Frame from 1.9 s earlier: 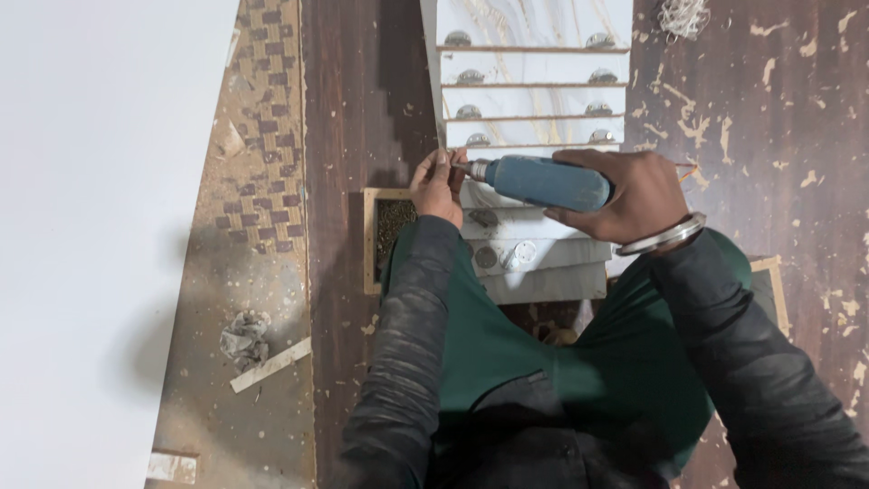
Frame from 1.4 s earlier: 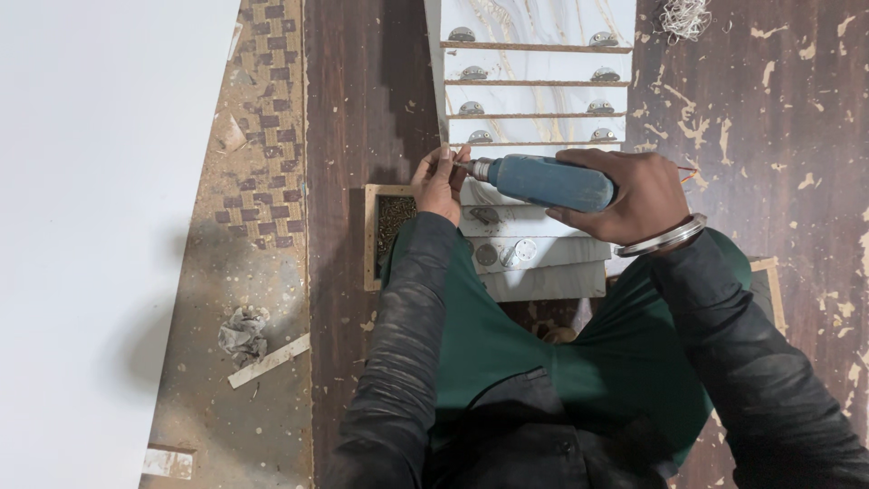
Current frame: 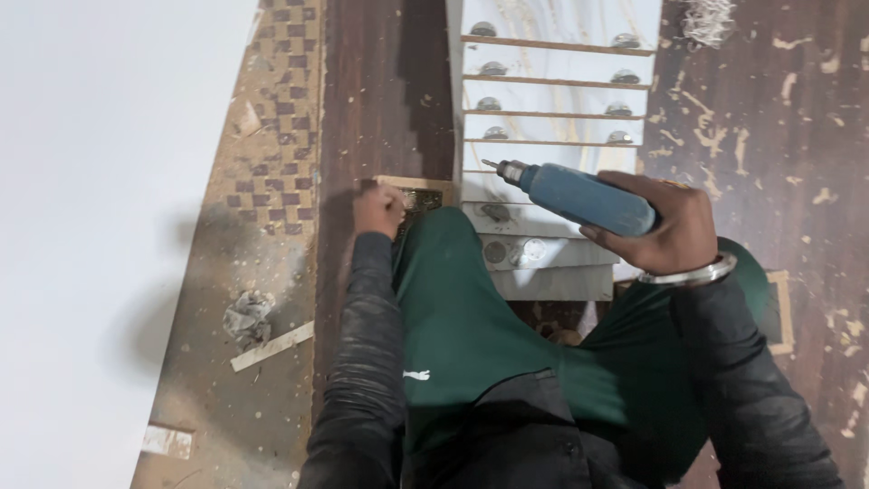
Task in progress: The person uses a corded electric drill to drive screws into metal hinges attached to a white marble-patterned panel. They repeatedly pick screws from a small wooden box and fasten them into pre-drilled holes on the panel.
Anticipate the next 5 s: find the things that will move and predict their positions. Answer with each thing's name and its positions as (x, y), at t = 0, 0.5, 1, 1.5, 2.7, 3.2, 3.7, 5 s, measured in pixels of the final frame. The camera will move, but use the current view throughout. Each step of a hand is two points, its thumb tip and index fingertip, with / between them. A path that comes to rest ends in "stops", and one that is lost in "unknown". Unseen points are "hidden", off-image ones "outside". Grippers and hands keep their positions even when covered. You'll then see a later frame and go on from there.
blue corded electric drill: (584, 198) (578, 228) (561, 228) (551, 220) (565, 223) (583, 220) (585, 211) (571, 127)
small wooden box of screws: (415, 201) (410, 217) (406, 218) (395, 221) (383, 226) stops
handful of small screws: hidden hidden hidden hidden (379, 221) (421, 174) (455, 177) hidden
left hand: (400, 196)/(407, 195) (406, 248)/(418, 229) (404, 235)/(408, 220) (397, 236)/(399, 226) (371, 205)/(374, 204) (416, 153)/(425, 160) (453, 155)/(465, 153) (478, 133)/(496, 124)
right hand: (590, 229)/(607, 177) (584, 257)/(596, 210) (566, 257)/(580, 208) (557, 250)/(572, 203) (571, 249)/(584, 203) (584, 250)/(598, 203) (586, 242)/(602, 195) (571, 155)/(590, 98)

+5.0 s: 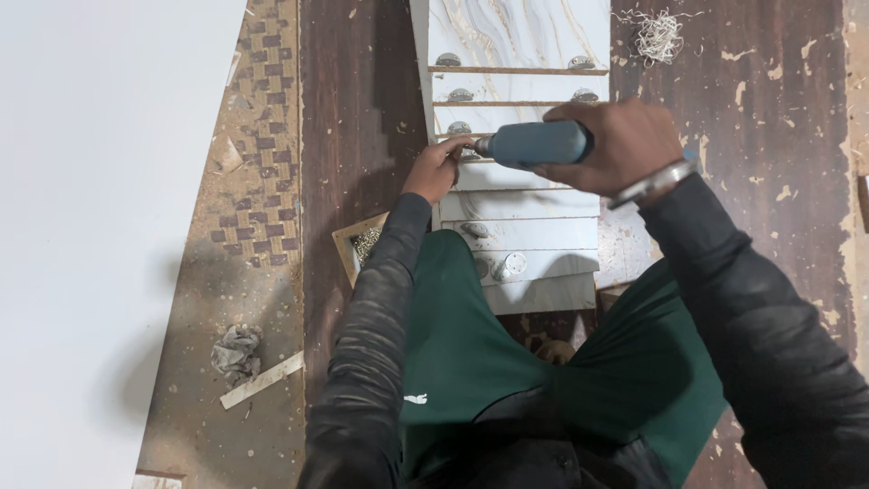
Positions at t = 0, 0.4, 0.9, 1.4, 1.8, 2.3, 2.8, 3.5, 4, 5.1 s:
blue corded electric drill: (540, 144) (524, 137) (507, 105) (508, 122) (517, 124) (544, 233) (540, 234) (556, 198) (564, 194) (559, 217)
handful of small screws: hidden hidden hidden (420, 213) (437, 205) (449, 210) (448, 210) hidden hidden hidden
round metal hinge: (475, 230) (475, 230) (475, 230) (475, 230) (475, 230) (475, 230) (475, 230) (475, 230) (481, 230) (466, 188)
left hand: (455, 155)/(472, 146) (456, 168)/(469, 146) (434, 169)/(444, 156) (410, 189)/(422, 184) (433, 185)/(443, 185) (442, 178)/(454, 178) (437, 178)/(454, 185) (465, 213)/(465, 209) (470, 232)/(471, 230) (456, 193)/(454, 187)
right hand: (542, 170)/(555, 116) (523, 163)/(530, 114) (476, 157)/(480, 97) (498, 158)/(505, 123) (519, 147)/(507, 119) (543, 259)/(554, 209) (540, 260)/(553, 213) (554, 226)/(567, 185) (560, 221)/(579, 182) (561, 241)/(576, 201)

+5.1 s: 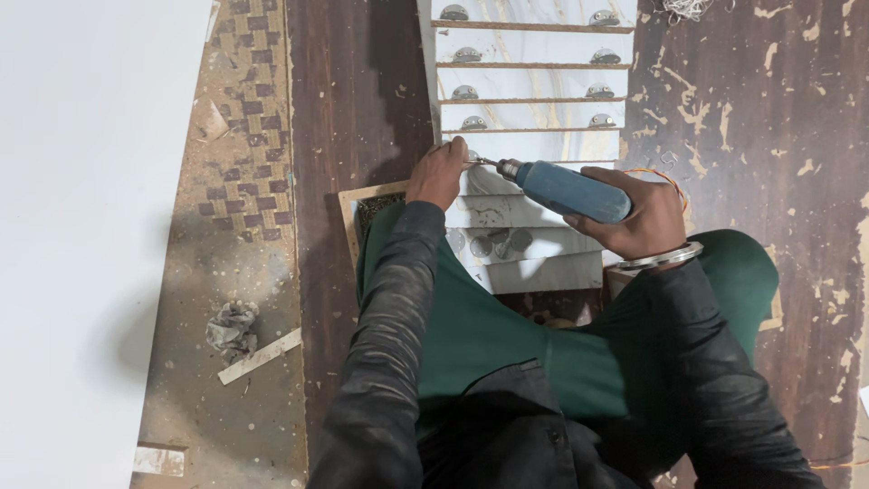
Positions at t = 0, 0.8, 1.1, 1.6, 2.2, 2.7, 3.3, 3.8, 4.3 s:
blue corded electric drill: (569, 192) (567, 182) (537, 147) (522, 144) (538, 107) (538, 150) (557, 192) (557, 194) (544, 191)
left hand: (458, 162)/(456, 157) (454, 163)/(458, 156) (454, 169)/(460, 156) (464, 168)/(469, 155) (471, 160)/(472, 145) (453, 163)/(467, 140) (449, 158)/(456, 155) (448, 147)/(437, 149) (444, 145)/(461, 142)
right hand: (570, 218)/(587, 174) (570, 211)/(584, 162) (540, 176)/(550, 131) (519, 175)/(534, 132) (532, 171)/(519, 146) (551, 175)/(539, 125) (569, 222)/(565, 162) (565, 226)/(564, 166) (554, 222)/(559, 165)

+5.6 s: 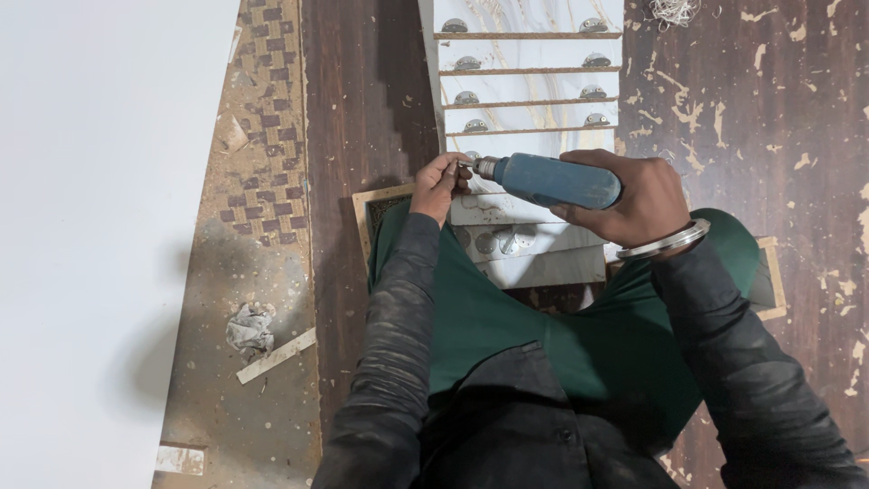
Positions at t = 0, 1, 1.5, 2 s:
blue corded electric drill: (555, 181) (558, 182) (558, 174) (530, 152)
right hand: (559, 210)/(570, 158) (561, 209)/(569, 156) (563, 203)/(569, 146) (529, 179)/(538, 128)

